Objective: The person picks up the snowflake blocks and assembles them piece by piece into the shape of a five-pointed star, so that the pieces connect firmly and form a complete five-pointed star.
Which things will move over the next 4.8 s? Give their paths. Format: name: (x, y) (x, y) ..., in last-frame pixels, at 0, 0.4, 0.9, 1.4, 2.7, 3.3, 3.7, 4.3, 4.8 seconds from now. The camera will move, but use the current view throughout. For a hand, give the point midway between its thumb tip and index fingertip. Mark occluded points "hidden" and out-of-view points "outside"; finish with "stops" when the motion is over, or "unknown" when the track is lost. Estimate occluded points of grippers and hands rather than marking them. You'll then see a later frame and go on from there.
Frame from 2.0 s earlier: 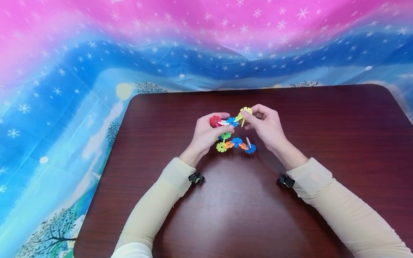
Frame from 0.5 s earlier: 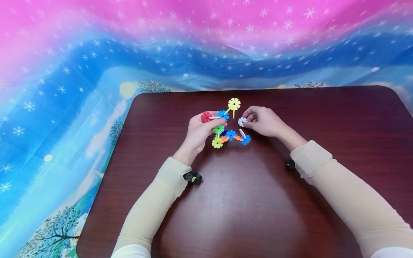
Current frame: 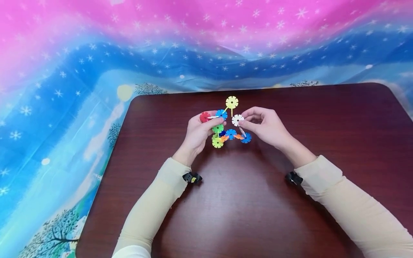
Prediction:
multicolored snowflake block assembly: (223, 126) (226, 127) (230, 131) (231, 136) (215, 122) (195, 115) (198, 117) (213, 126) (221, 130)
white snowflake block: (238, 120) (238, 119) (240, 119) (238, 125) (215, 110) (193, 103) (196, 105) (214, 114) (222, 118)
yellow snowflake block with blue connectors: (221, 135) (221, 135) (221, 135) (221, 135) (221, 135) (216, 137) (217, 137) (238, 123) (241, 114)
left hand: (224, 115) (227, 117) (231, 116) (234, 117) (209, 105) (187, 101) (190, 103) (208, 107) (218, 111)
right hand: (242, 120) (242, 120) (244, 120) (243, 125) (251, 111) (220, 135) (222, 138) (240, 122) (243, 109)

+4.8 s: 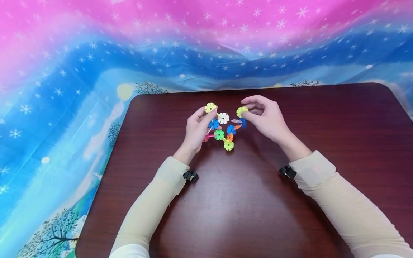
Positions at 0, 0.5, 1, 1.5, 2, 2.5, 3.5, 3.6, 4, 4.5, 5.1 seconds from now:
multicolored snowflake block assembly: (221, 130) (225, 131) (227, 131) (228, 133) (229, 127) (230, 126) (235, 127) (236, 127) (237, 129) (235, 137) (238, 140)
white snowflake block: (223, 118) (227, 117) (227, 118) (228, 120) (226, 116) (226, 116) (229, 116) (230, 117) (232, 119) (231, 132) (229, 133)
yellow snowflake block with blue connectors: (242, 113) (244, 109) (243, 110) (243, 113) (238, 106) (238, 104) (240, 103) (240, 103) (242, 105) (231, 116) (231, 119)
dark green snowflake block: (255, 115) (255, 115) (255, 115) (255, 115) (255, 115) (258, 119) (248, 123) (247, 123) (248, 123) (245, 127) (244, 128)
left hand: (219, 110) (225, 116) (226, 116) (228, 118) (224, 115) (224, 115) (225, 116) (226, 117) (228, 119) (236, 119) (243, 127)
right hand: (244, 108) (247, 104) (248, 107) (251, 103) (258, 114) (260, 119) (250, 120) (249, 120) (250, 121) (248, 126) (248, 128)

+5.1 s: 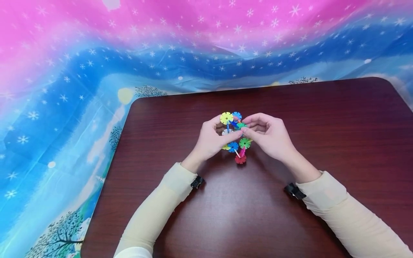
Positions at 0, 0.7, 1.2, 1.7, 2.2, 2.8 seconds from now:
multicolored snowflake block assembly: (236, 139) (238, 145) (237, 141) (238, 140) (240, 139) (247, 135)
white snowflake block: (226, 133) (227, 140) (223, 136) (225, 133) (226, 130) (240, 125)
yellow snowflake block with blue connectors: (227, 119) (226, 122) (221, 119) (223, 119) (229, 116) (246, 112)
dark green snowflake block: (241, 128) (240, 132) (236, 127) (239, 127) (242, 126) (255, 124)
left hand: (241, 126) (239, 131) (235, 126) (238, 126) (237, 123) (228, 132)
right hand: (245, 127) (245, 127) (250, 121) (252, 122) (254, 122) (266, 120)

